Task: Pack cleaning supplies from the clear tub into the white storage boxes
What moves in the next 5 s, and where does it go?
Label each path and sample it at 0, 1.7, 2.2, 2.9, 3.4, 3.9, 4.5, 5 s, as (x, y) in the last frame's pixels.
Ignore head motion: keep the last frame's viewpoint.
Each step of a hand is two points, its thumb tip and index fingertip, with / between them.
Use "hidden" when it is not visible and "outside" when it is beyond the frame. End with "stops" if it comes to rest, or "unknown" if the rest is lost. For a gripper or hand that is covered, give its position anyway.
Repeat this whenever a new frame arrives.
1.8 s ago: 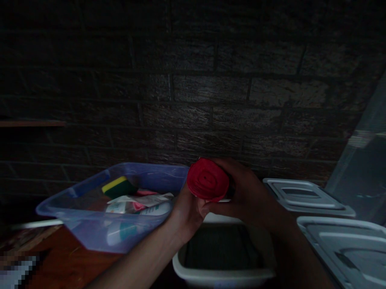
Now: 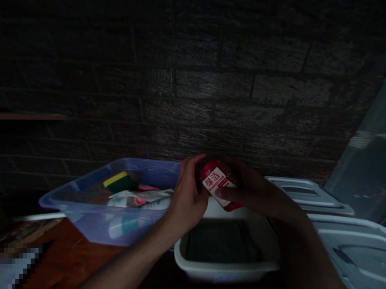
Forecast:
red roll of trash bags with white label: (221, 184) (223, 229) (222, 220) (222, 220) (222, 221) (222, 221) (218, 223) (218, 223)
left hand: (206, 188)/(206, 156) (211, 239)/(225, 225) (209, 227)/(218, 214) (209, 229)/(213, 222) stops
right hand: (219, 192)/(218, 161) (227, 247)/(219, 222) (235, 227)/(228, 210) (230, 233)/(231, 210) (231, 231)/(231, 209) (231, 236)/(228, 216) (229, 200)/(225, 196) (219, 178)/(216, 186)

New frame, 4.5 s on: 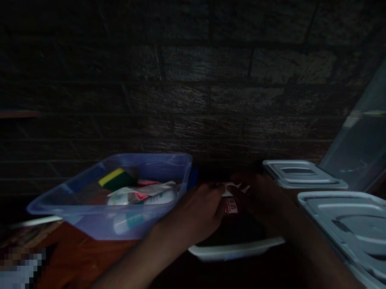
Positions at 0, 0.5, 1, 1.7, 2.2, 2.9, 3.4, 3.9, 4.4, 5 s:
yellow and green sponge: (116, 179) (116, 179) (116, 179) (116, 179) (116, 179) (116, 179) (118, 184) (135, 170) (180, 144) (217, 153)
right hand: (233, 186)/(228, 182) (223, 165)/(220, 174) (227, 162)/(225, 174) (227, 162)/(226, 173) (228, 163)/(221, 168) (201, 178)/(194, 177) (151, 179)/(151, 178) (148, 181)/(148, 170) (185, 150)/(186, 131) (229, 159)/(224, 142)

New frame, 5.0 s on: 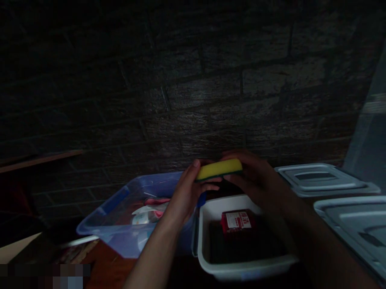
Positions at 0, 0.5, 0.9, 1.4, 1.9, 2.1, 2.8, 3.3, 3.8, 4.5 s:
yellow and green sponge: (220, 170) (218, 172) (222, 179) (221, 179) (223, 179) (224, 178) (224, 180) (221, 169) (220, 168) (225, 168)
left hand: (201, 161)/(213, 163) (213, 174)/(205, 158) (211, 170)/(214, 165) (211, 172)/(212, 169) (221, 177)/(217, 173) (222, 177)/(217, 172) (217, 174)/(212, 165) (217, 175)/(207, 160) (220, 177)/(207, 157) (228, 190)/(217, 158)
right hand: (229, 176)/(222, 161) (226, 166)/(230, 147) (221, 167)/(222, 166) (221, 171)/(224, 171) (220, 174)/(221, 176) (220, 173)/(222, 169) (227, 159)/(224, 156) (221, 172)/(223, 157) (228, 158)/(227, 151) (218, 185)/(229, 148)

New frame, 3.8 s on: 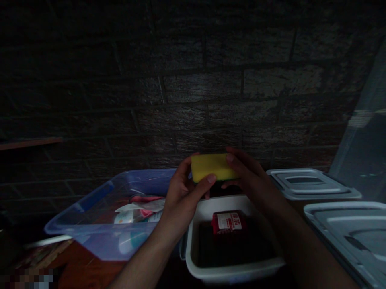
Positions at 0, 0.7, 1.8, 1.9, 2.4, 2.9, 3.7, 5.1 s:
left hand: (216, 176)/(202, 155) (223, 190)/(213, 156) (209, 173)/(206, 154) (208, 174)/(206, 154) (209, 174)/(208, 155) (200, 165)/(213, 161) (193, 162)/(209, 167) (209, 182)/(205, 159)
right hand: (225, 156)/(224, 150) (213, 185)/(226, 147) (229, 162)/(229, 144) (232, 163)/(229, 145) (240, 149)/(229, 150) (231, 152)/(228, 162) (226, 159)/(222, 158) (238, 149)/(223, 155)

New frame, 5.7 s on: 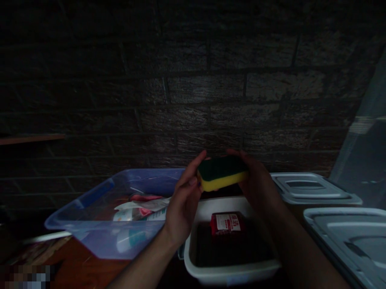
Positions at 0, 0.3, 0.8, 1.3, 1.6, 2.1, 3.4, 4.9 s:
yellow and green sponge: (223, 173) (220, 171) (219, 170) (224, 171) (223, 169) (211, 166) (216, 169) (209, 166)
left hand: (196, 175)/(205, 154) (205, 172)/(205, 156) (212, 175)/(208, 156) (225, 190)/(220, 159) (218, 180)/(211, 154) (197, 167)/(194, 152) (203, 177)/(196, 155) (184, 168)/(186, 159)
right hand: (239, 157)/(230, 151) (237, 158)/(232, 151) (231, 154)/(228, 148) (246, 151)/(231, 162) (244, 151)/(234, 160) (236, 156)/(226, 167) (233, 156)/(225, 152) (225, 170)/(224, 156)

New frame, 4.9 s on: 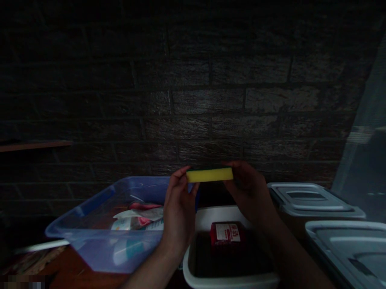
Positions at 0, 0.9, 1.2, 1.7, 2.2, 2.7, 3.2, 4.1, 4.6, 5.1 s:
yellow and green sponge: (210, 175) (216, 184) (226, 206) (231, 240) hidden hidden hidden hidden hidden hidden
left hand: (186, 177)/(188, 169) (205, 191)/(205, 177) (222, 207)/(228, 192) (227, 253)/(234, 233) (226, 255)/(238, 248) (218, 257)/(233, 254) (219, 249)/(228, 250) (218, 252)/(227, 254) (242, 272)/(236, 269) (228, 284)/outside
right hand: (225, 180)/(225, 166) (230, 180)/(231, 169) (240, 204)/(239, 187) (245, 242)/(236, 227) (247, 251)/(238, 244) (254, 245)/(241, 238) (255, 255)/(246, 246) (245, 245)/(236, 232) (250, 229)/(248, 237) (250, 252)/(251, 263)

